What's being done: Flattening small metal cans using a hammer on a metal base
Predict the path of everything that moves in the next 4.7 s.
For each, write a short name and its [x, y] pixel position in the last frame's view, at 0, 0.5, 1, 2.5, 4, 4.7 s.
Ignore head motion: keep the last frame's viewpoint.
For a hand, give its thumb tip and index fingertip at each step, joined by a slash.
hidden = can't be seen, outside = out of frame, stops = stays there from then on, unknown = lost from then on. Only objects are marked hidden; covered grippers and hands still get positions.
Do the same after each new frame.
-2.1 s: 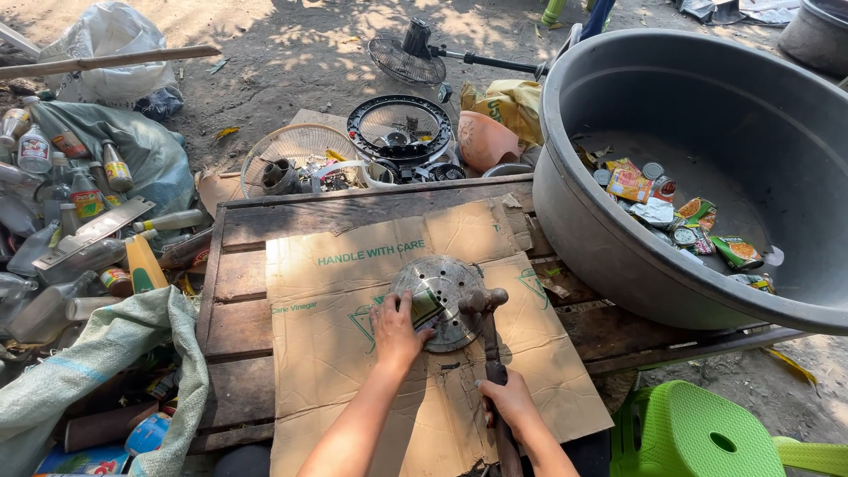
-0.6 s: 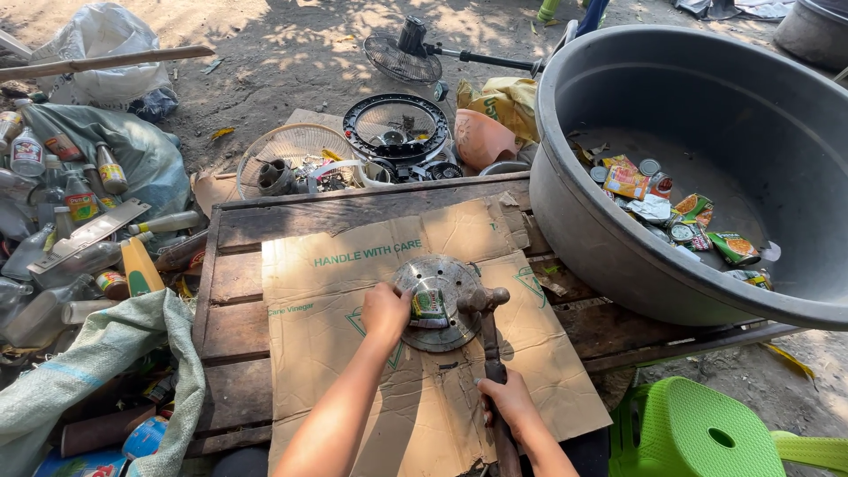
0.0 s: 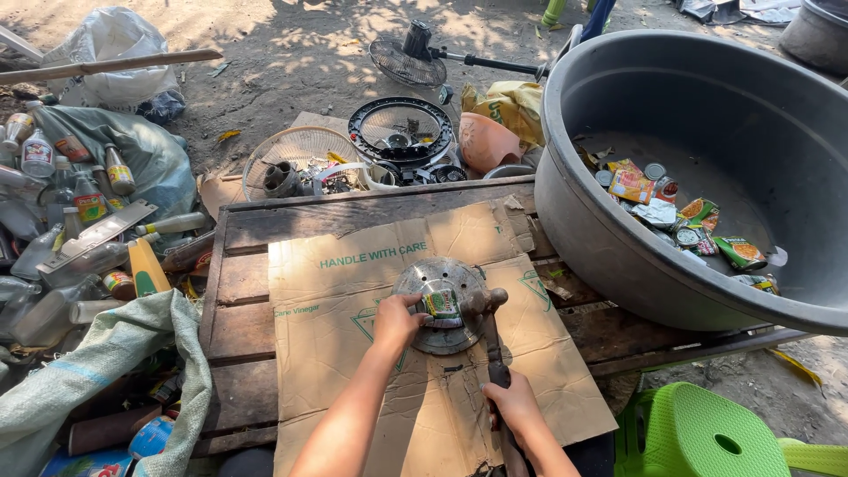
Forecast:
ball-peen hammer: [494, 352] [495, 334] [491, 359] [490, 353] [482, 351] [490, 327]
right hand: [488, 389]/[491, 392] [478, 367]/[482, 369] [489, 402]/[490, 405] [483, 391]/[485, 394] [477, 388]/[480, 389] [481, 369]/[484, 377]

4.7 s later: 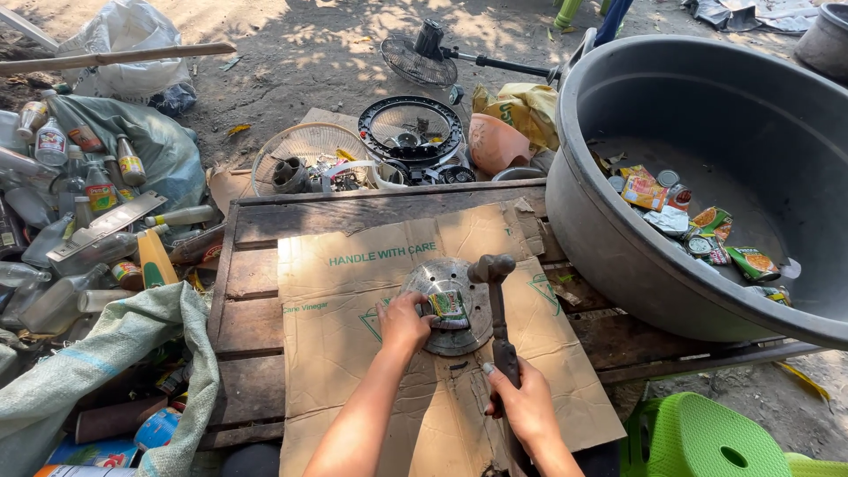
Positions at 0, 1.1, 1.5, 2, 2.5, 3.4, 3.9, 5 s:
ball-peen hammer: [500, 329] [476, 346] [478, 342] [480, 354] [480, 355] [502, 339] [477, 350] [476, 344]
right hand: [490, 371]/[492, 379] [472, 381]/[479, 388] [477, 382]/[480, 393] [477, 395]/[481, 395] [475, 394]/[480, 399] [487, 380]/[490, 381] [476, 391]/[480, 399] [478, 385]/[477, 381]

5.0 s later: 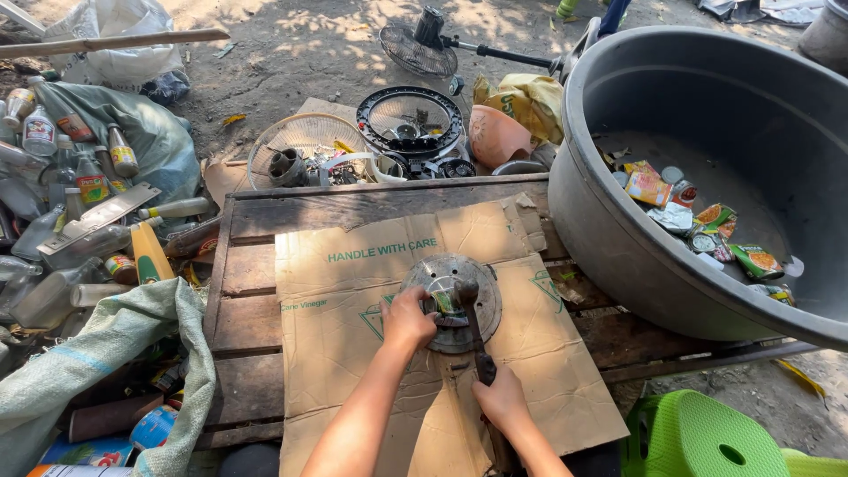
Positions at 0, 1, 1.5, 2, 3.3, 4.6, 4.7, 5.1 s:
ball-peen hammer: [477, 343] [498, 347] stops
right hand: [479, 385]/[478, 380] [490, 401]/[489, 401] [503, 396]/[503, 397] [502, 395]/[506, 400] [501, 397]/[502, 400] [502, 388]/[499, 388] [500, 391]/[501, 392] [498, 396]/[496, 396]

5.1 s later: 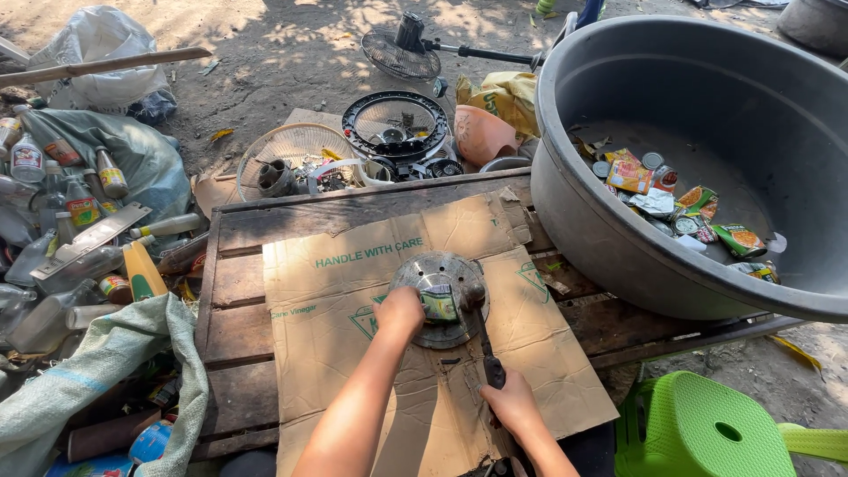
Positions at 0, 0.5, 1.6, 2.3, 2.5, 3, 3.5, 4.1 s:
ball-peen hammer: [485, 344] [495, 338] [494, 325] [481, 350] [480, 348] [492, 317] [475, 343] [483, 341]
right hand: [487, 391]/[486, 391] [488, 391]/[492, 391] [490, 378]/[494, 379] [483, 395]/[483, 390] [483, 393]/[482, 393] [489, 369]/[491, 368] [477, 389]/[477, 389] [486, 389]/[488, 390]

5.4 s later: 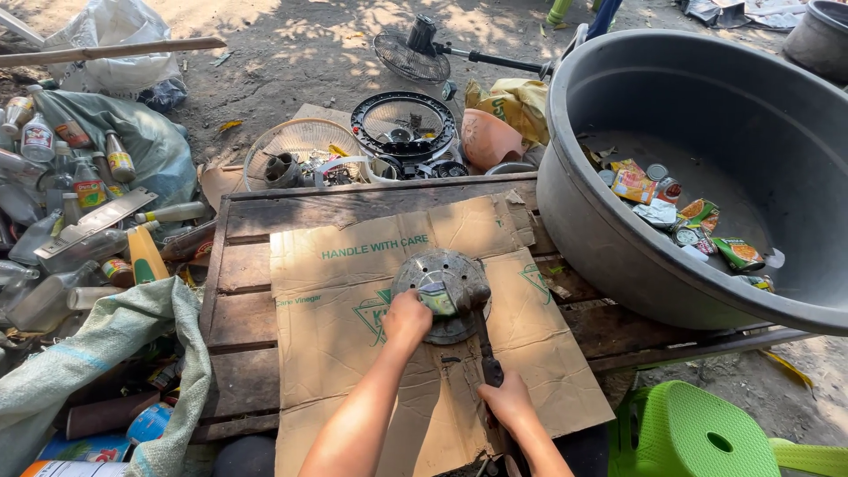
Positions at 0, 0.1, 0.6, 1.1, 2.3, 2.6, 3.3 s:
ball-peen hammer: [485, 346] [487, 345] [490, 346] [488, 347] [498, 330] [480, 330] [489, 327]
left hand: [418, 304]/[421, 303] [414, 305]/[412, 309] [429, 316]/[430, 299] [405, 301]/[415, 285] [420, 292]/[422, 302] stops
right hand: [485, 391]/[484, 394] [485, 391]/[488, 396] [488, 393]/[490, 396] [486, 395]/[488, 397] [494, 380]/[493, 378] [472, 374]/[474, 375] [474, 374]/[477, 375]

